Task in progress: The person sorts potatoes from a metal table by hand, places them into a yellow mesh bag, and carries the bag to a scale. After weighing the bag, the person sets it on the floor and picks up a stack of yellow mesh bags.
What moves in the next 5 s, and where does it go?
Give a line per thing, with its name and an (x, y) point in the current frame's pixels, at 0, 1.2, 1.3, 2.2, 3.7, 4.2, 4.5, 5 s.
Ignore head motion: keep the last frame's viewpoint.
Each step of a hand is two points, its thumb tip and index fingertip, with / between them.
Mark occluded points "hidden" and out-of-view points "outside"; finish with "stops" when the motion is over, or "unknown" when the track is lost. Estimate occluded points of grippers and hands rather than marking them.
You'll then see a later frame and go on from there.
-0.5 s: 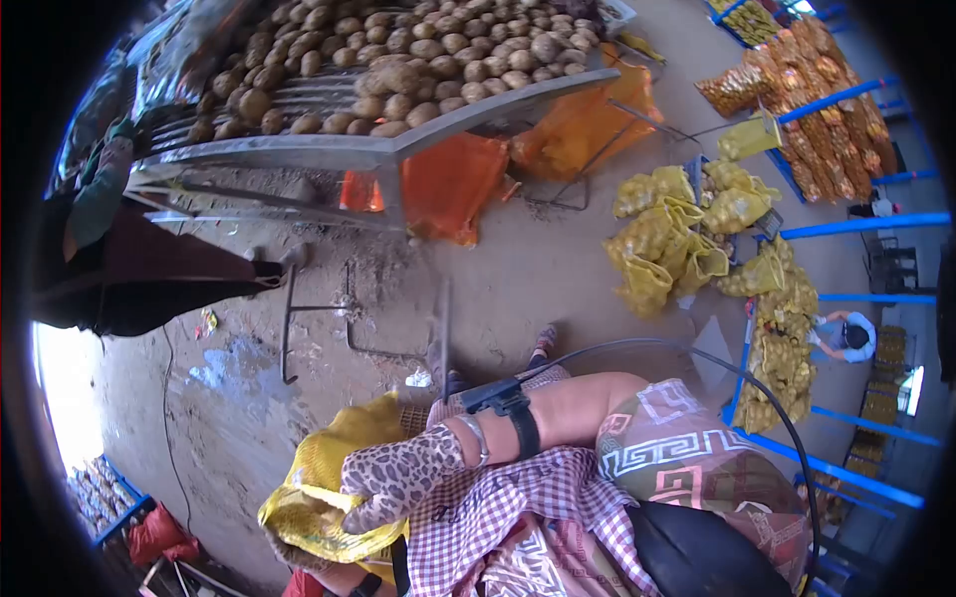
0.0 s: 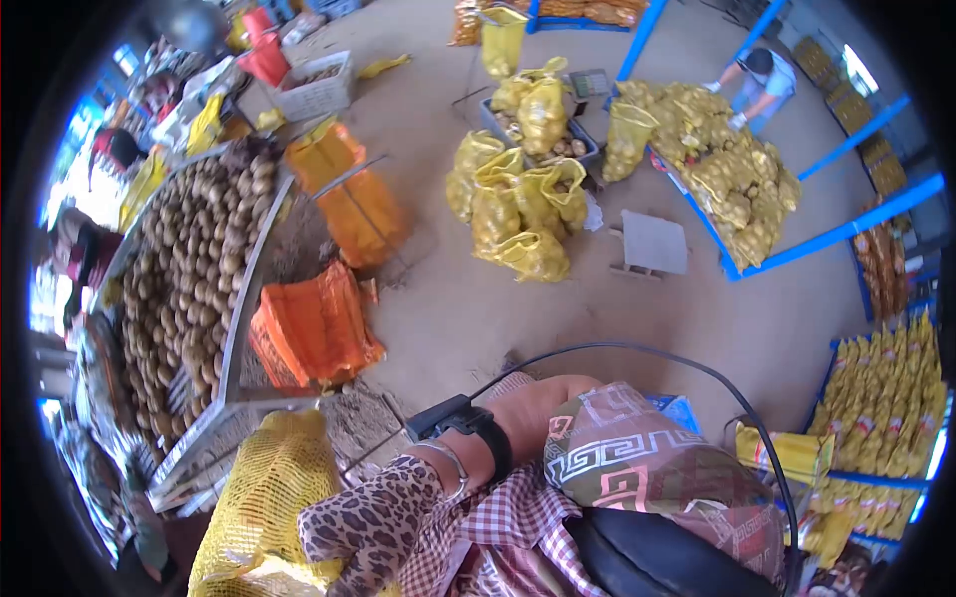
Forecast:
yellow mesh bag of potatoes: (269, 507) (620, 199) (616, 201) (582, 222) stops
left hand: outside/(261, 571) (589, 208)/(585, 221) (588, 209)/(583, 222) (545, 246)/(542, 248) unknown
right hand: outside/(361, 584) (662, 201)/(652, 209) (656, 201)/(648, 210) (611, 225)/(607, 233) unknown

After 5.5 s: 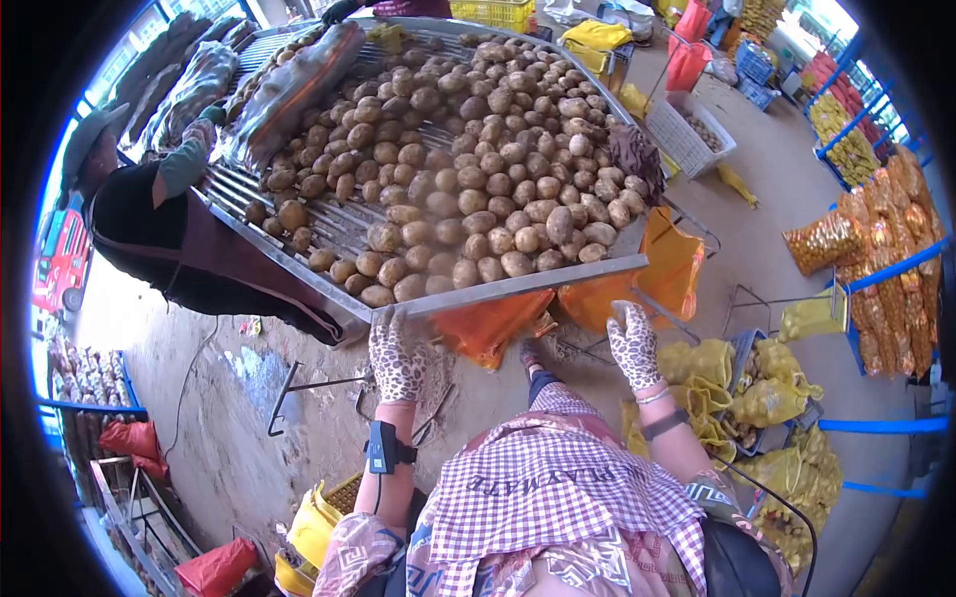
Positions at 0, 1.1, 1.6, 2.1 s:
left hand: (426, 336)/(408, 312) (426, 324)/(411, 306) (347, 474)/(325, 476) (380, 576)/(374, 584)
right hand: (613, 323)/(619, 309) (519, 247)/(511, 233) (454, 317)/(443, 306) (382, 481)/(378, 479)

